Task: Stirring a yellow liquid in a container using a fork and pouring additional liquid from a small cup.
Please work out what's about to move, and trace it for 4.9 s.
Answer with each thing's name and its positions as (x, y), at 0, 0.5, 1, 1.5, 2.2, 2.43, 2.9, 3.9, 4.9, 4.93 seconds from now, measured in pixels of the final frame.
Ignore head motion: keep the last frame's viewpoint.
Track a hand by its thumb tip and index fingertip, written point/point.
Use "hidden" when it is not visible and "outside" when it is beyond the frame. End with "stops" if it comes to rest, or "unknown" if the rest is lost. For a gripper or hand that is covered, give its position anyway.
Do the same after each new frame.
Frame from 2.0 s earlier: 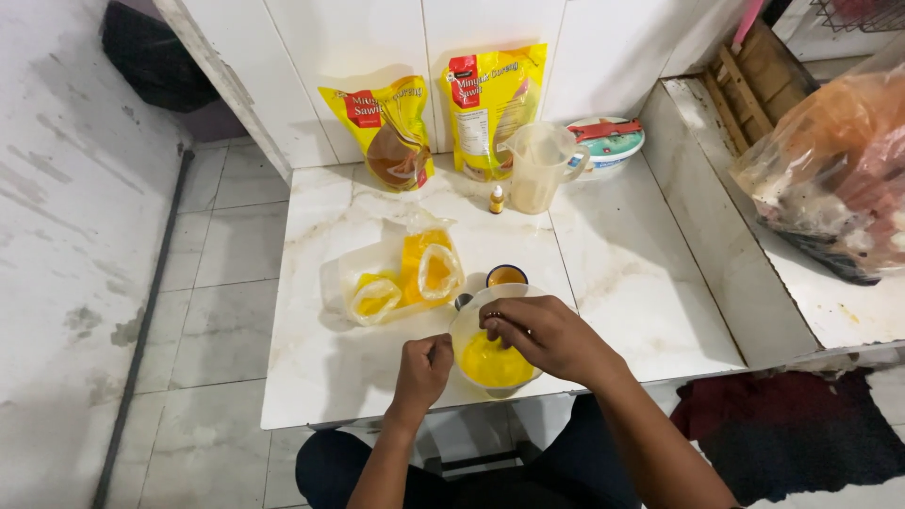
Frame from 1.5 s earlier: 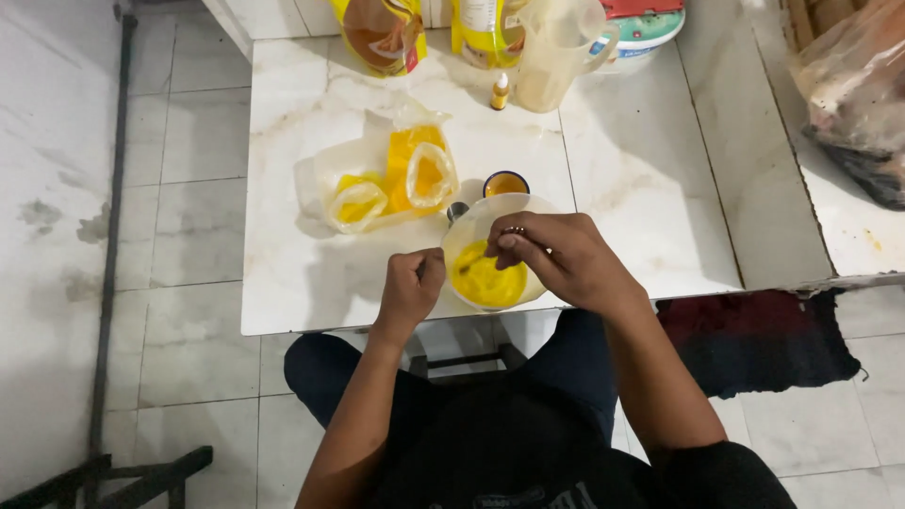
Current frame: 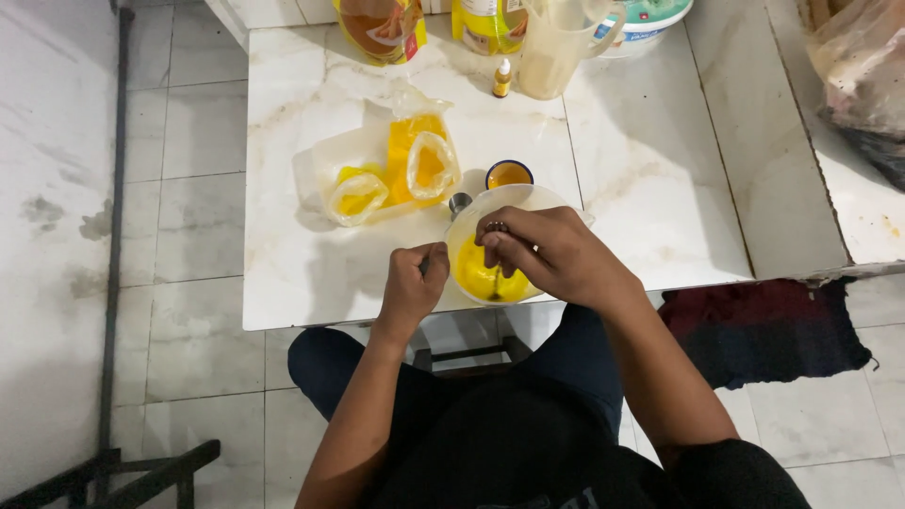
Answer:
metal fork: (498, 257) (488, 231) (495, 234) (481, 232) (494, 219) (480, 240) (492, 220) (486, 223) (504, 249) (497, 254)
right hand: (492, 238)/(474, 239) (493, 224)/(479, 220) (488, 227)/(478, 229) (482, 223)/(466, 217) (490, 208)/(477, 203) (482, 218)/(466, 215) (490, 212)/(478, 212) (484, 215)/(472, 213) (490, 219)/(473, 219) (488, 221)/(471, 220)

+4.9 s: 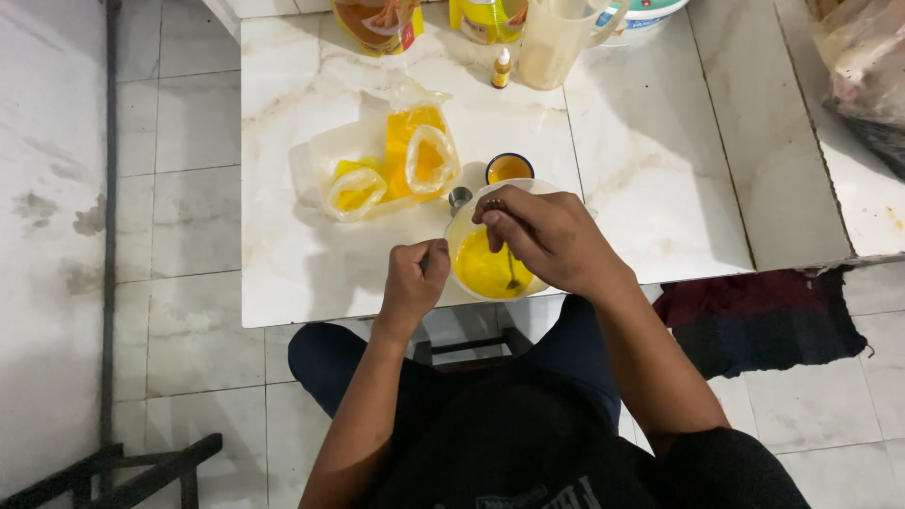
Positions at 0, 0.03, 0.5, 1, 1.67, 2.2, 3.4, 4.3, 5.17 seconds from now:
metal fork: (506, 245) (499, 250) (489, 238) (528, 224) (503, 232) (504, 255) (501, 240) (519, 252) (513, 257)
left hand: (445, 233)/(439, 281) (445, 233)/(440, 281) (450, 238)/(439, 284) (446, 233)/(439, 280) (448, 232)/(440, 274) (455, 251)/(438, 278) (442, 253)/(444, 274) (431, 248)/(435, 270) (431, 244)/(436, 265)
right hand: (492, 214)/(474, 214) (490, 216)/(472, 215) (497, 220)/(474, 219) (534, 217)/(517, 211) (506, 216)/(489, 218) (508, 221)/(502, 212) (509, 214)/(493, 224) (512, 214)/(522, 248) (508, 220)/(513, 247)

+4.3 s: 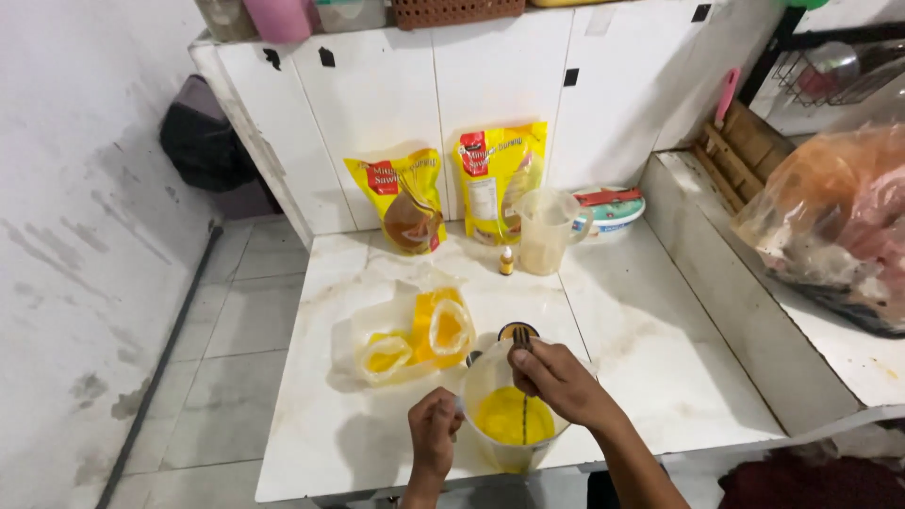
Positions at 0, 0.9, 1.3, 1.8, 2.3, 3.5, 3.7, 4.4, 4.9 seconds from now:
metal fork: (525, 385) (520, 390) (505, 383) (523, 378) (518, 391) (531, 385) (516, 383) (519, 387) (517, 374)
right hand: (515, 351)/(527, 383) (512, 356)/(520, 382) (512, 356)/(509, 383) (509, 361)/(522, 380) (507, 361)/(516, 392) (522, 353)/(523, 374) (521, 350)/(524, 382) (520, 350)/(520, 382) (522, 354)/(518, 376)

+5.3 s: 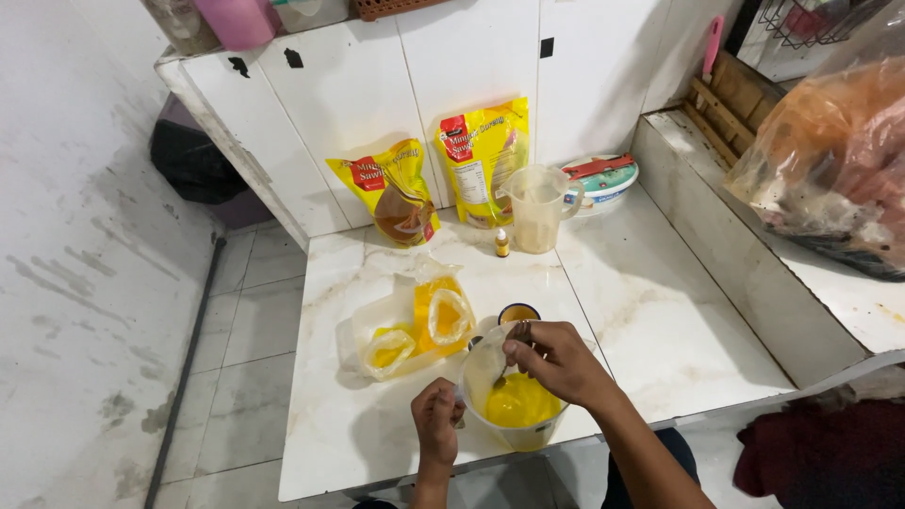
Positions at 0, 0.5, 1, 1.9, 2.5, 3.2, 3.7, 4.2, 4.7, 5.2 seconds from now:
metal fork: (512, 355) (517, 350) (520, 350) (524, 362) (524, 353) (513, 355) (529, 365) stops
right hand: (505, 344)/(510, 360) (513, 330)/(518, 357) (511, 329)/(519, 358) (509, 331)/(508, 354) (509, 331)/(508, 351) (522, 330)/(505, 338) (512, 340)/(503, 351) (514, 333)/(505, 349) (510, 339)/(522, 360) (514, 336)/(527, 362)

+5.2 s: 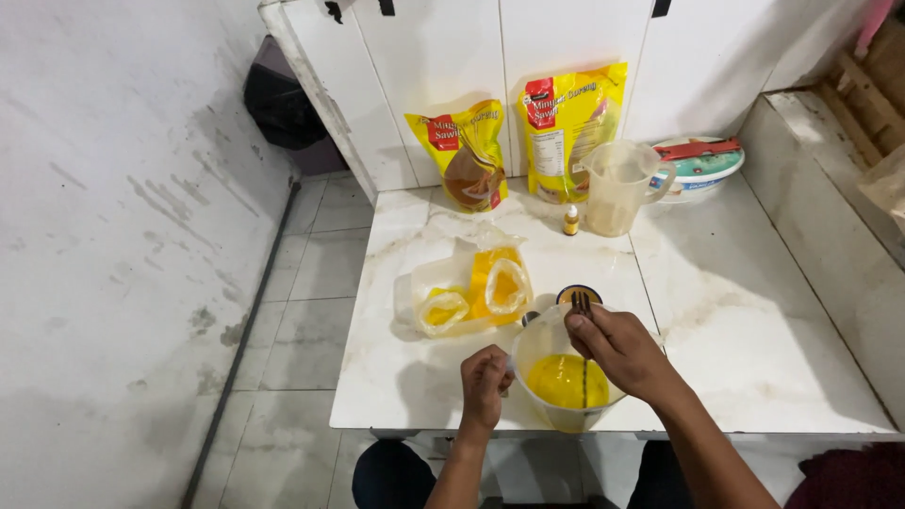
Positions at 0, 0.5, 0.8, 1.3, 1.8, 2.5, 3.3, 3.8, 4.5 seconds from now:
large clear plastic measuring jug: (568, 369) (572, 368) (570, 368) (569, 369) (571, 369) (572, 368) (575, 365) (574, 368) (621, 362)
metal fork: (584, 351) (565, 345) (574, 355) (567, 335) (583, 335) (564, 348) (554, 335) (575, 330) (595, 379)
left hand: (502, 353)/(507, 375) (519, 354)/(512, 374) (519, 354)/(513, 373) (512, 360)/(509, 379) (518, 355)/(516, 373) (518, 357)/(511, 377) (519, 350)/(511, 384) (525, 348)/(513, 384) (566, 372)/(562, 401)
right hand: (575, 316)/(584, 344) (576, 316)/(568, 342) (570, 321)/(577, 352) (576, 316)/(575, 342) (579, 318)/(579, 336) (569, 322)/(560, 340) (548, 322)/(531, 318) (565, 324)/(553, 327) (588, 415)/(583, 401)

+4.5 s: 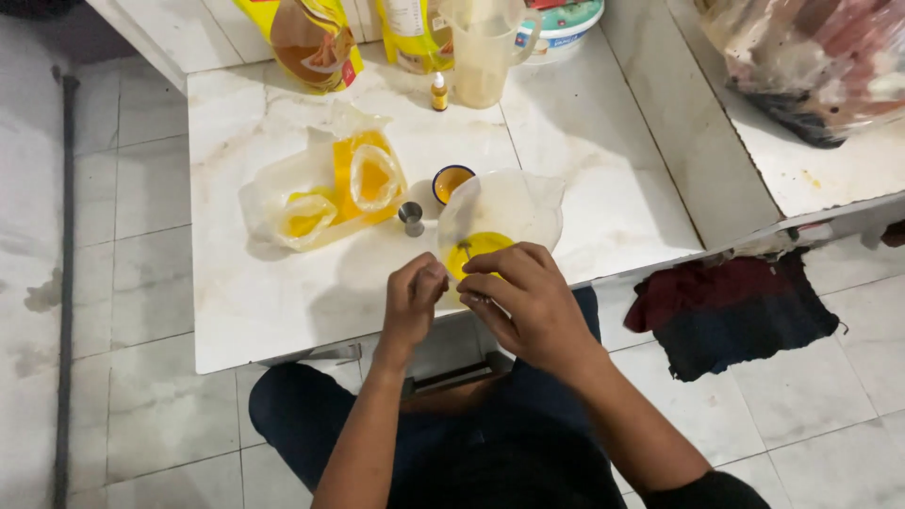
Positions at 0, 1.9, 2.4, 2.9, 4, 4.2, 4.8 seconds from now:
large clear plastic measuring jug: (495, 238) (562, 185) (561, 176) (560, 167) (552, 172) stops
metal fork: (470, 260) (638, 207) (616, 162) (595, 121) (539, 136) (539, 138) (531, 142)
left hand: (442, 259)/(443, 289) (276, 321)/(281, 313) (291, 366)/(293, 366) (419, 283)/(430, 274) (488, 243)/(475, 214) stops
right hand: (466, 298)/(459, 286) (637, 213)/(633, 206) unknown

